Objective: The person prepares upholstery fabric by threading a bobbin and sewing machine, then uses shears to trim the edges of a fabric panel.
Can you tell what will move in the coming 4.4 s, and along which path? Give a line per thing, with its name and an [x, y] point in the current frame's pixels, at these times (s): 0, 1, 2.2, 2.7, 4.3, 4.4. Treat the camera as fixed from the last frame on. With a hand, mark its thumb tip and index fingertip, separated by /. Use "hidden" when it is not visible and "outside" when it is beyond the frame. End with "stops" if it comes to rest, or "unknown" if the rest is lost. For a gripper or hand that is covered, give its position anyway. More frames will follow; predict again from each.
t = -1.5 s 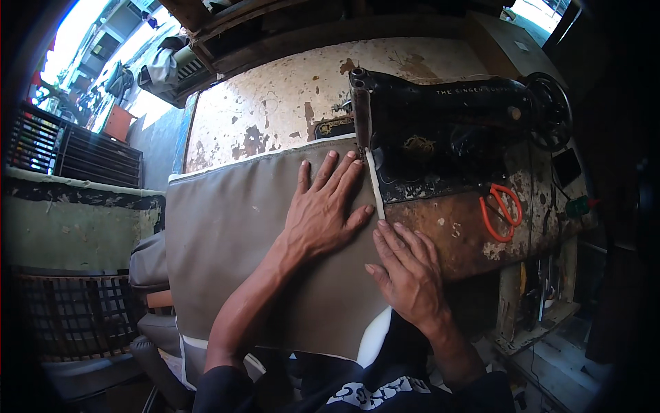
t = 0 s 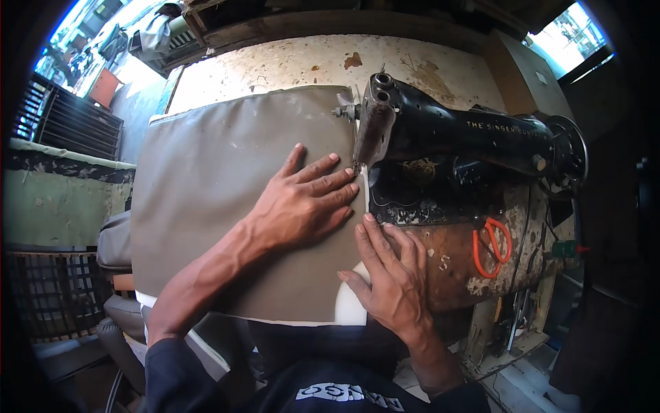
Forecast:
gray-brown vinyl panel with white foam backing: [247, 201] [247, 172] [240, 153] [232, 186] [244, 180] [245, 179]
left hand: [341, 213]/[353, 188] [326, 236]/[353, 204] [321, 205]/[340, 171] [228, 236]/[213, 190] [205, 161]/[201, 130] [206, 156]/[203, 125]
right hand: [346, 274]/[362, 231] [349, 256]/[361, 218] [354, 234]/[365, 197] [395, 148]/[387, 133] [322, 270]/[334, 228] [322, 268]/[333, 227]

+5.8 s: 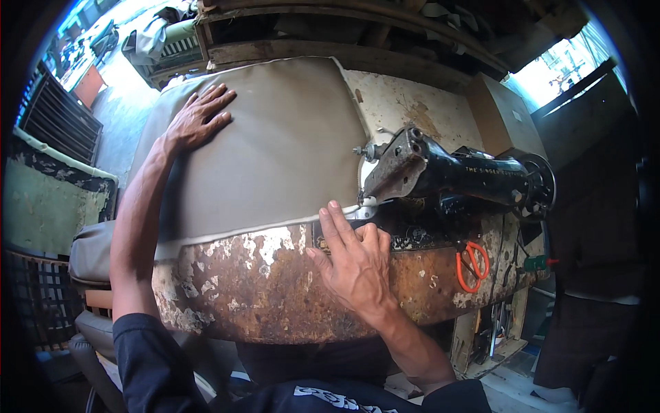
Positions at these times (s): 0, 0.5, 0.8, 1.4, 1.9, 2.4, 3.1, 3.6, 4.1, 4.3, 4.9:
gray-brown vinyl panel with white foam backing: [258, 150] [230, 251] [236, 285] [263, 316] [265, 306] [275, 304] [274, 289] [268, 275] [265, 257] [267, 255] [273, 249]
left hand: [228, 118]/[230, 93] [203, 253]/[186, 217] [276, 259]/[275, 222] [359, 243]/[359, 203] [372, 246]/[371, 207] [361, 246]/[361, 206] [331, 262]/[332, 220] [284, 243]/[277, 200] [286, 213]/[282, 174] [285, 205]/[280, 166] [285, 177]/[279, 141]
right hand: [316, 250]/[330, 215] [399, 152]/[383, 138] [358, 306]/[352, 305] [349, 392]/[337, 381] [406, 132]/[399, 121] [411, 266]/[407, 258] [340, 374]/[342, 354] [338, 360]/[334, 345] [329, 364]/[323, 356] [329, 366]/[325, 358] [336, 363]/[333, 362]

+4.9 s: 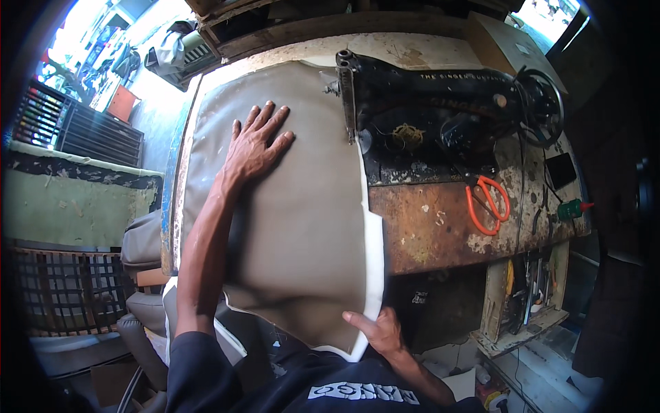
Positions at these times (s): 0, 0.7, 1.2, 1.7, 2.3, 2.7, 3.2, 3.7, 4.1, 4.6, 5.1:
gray-brown vinyl panel with white foam backing: [280, 196] [282, 187] [290, 179] [282, 195] [267, 193] [280, 182] [280, 164] [273, 163] [283, 180] [280, 184] [276, 189]
small green oil bottle with red nozzle: [571, 210] [571, 210] [571, 210] [571, 210] [571, 210] hidden hidden hidden hidden [573, 204] [409, 195]
right hand: [345, 313]/[346, 314] [348, 318]/[349, 318] [357, 310]/[357, 306] [387, 294]/[395, 293] [196, 158]/[204, 132] [209, 91]/[218, 72] [221, 69]/[233, 59] [217, 66]/[225, 64] [212, 164]/[216, 136] [566, 198]/[588, 210] [405, 200]/[426, 167]

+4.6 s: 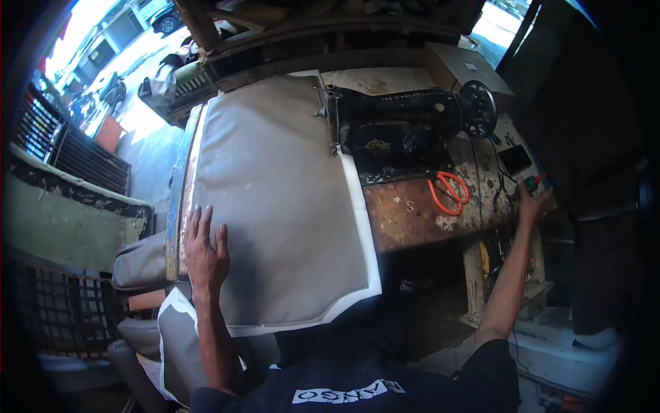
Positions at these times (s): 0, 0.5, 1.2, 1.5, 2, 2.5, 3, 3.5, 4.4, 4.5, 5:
gray-brown vinyl panel with white foam backing: [278, 196] [275, 200] [275, 200] [275, 200] [275, 200] [274, 188] [273, 177] [278, 159] [273, 141] [270, 140] [270, 129]
small green oil bottle with red nozzle: [530, 185] [383, 186] [361, 169] [356, 163] [494, 189] [534, 191] [535, 189] [529, 190] stops
right hand: [525, 183]/[548, 188] [381, 194]/[394, 167] [359, 176]/[368, 164] [357, 172]/[366, 161] [491, 197]/[498, 180] [524, 190]/[539, 193] [531, 192]/[547, 194] [341, 261]/[345, 228] [337, 227]/[342, 197] [337, 224]/[341, 194] [336, 205]/[339, 179]

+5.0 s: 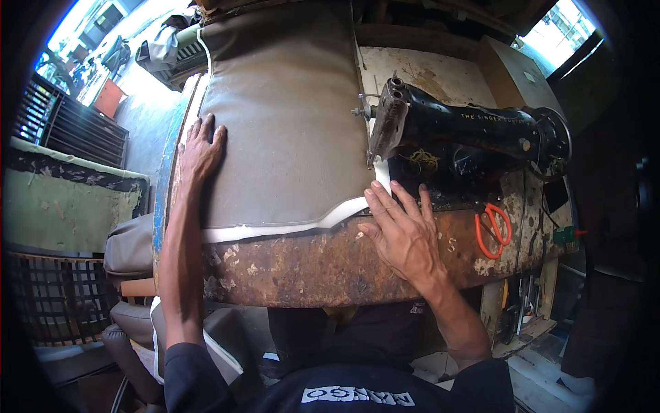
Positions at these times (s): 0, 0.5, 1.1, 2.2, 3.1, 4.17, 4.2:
gray-brown vinyl panel with white foam backing: [285, 114] [287, 104] [288, 98] [201, 241] [217, 244] [253, 246] [255, 248]
orange-handled shears: [491, 224] [491, 224] [491, 224] [477, 211] [377, 239] [383, 360] [380, 360]
left hand: [221, 128]/[207, 115] [227, 114]/[213, 103] [230, 104]/[212, 96] [163, 260]/[148, 250] [242, 204]/[227, 174] [338, 335]/[354, 310] [338, 337]/[354, 313]
right hand: [364, 228]/[371, 194] [369, 216]/[378, 184] [418, 109]/[383, 111] [485, 227]/[490, 196] [376, 239]/[370, 213] [373, 377]/[382, 363] [370, 376]/[379, 362]

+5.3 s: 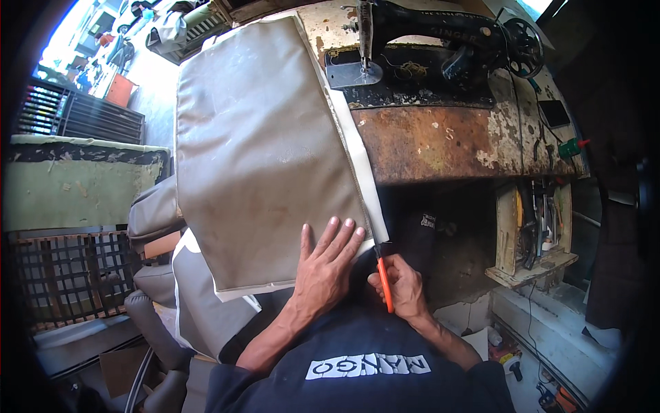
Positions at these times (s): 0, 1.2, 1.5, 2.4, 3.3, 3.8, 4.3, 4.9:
gray-brown vinyl panel with white foam backing: [268, 160] [273, 176] [273, 183] [275, 195] [276, 204] [270, 211] [269, 214] [267, 217]
orange-handled shears: [382, 263] [371, 260] [370, 259] [367, 245] [362, 228] [354, 235] [348, 224] [345, 218]
left hand: [349, 259]/[361, 231] [338, 315]/[358, 298] [335, 328]/[355, 311] [289, 350]/[309, 343] [259, 359]/[277, 360] [250, 358]/[267, 360] [249, 364]/[265, 366] [245, 366]/[258, 371]
right hand: [364, 277]/[379, 266] [355, 268]/[367, 263] [355, 263]/[365, 261] [353, 246]/[360, 250] [348, 227]/[354, 234] [339, 239]/[346, 246] [338, 220]/[340, 237] [334, 213]/[337, 223]

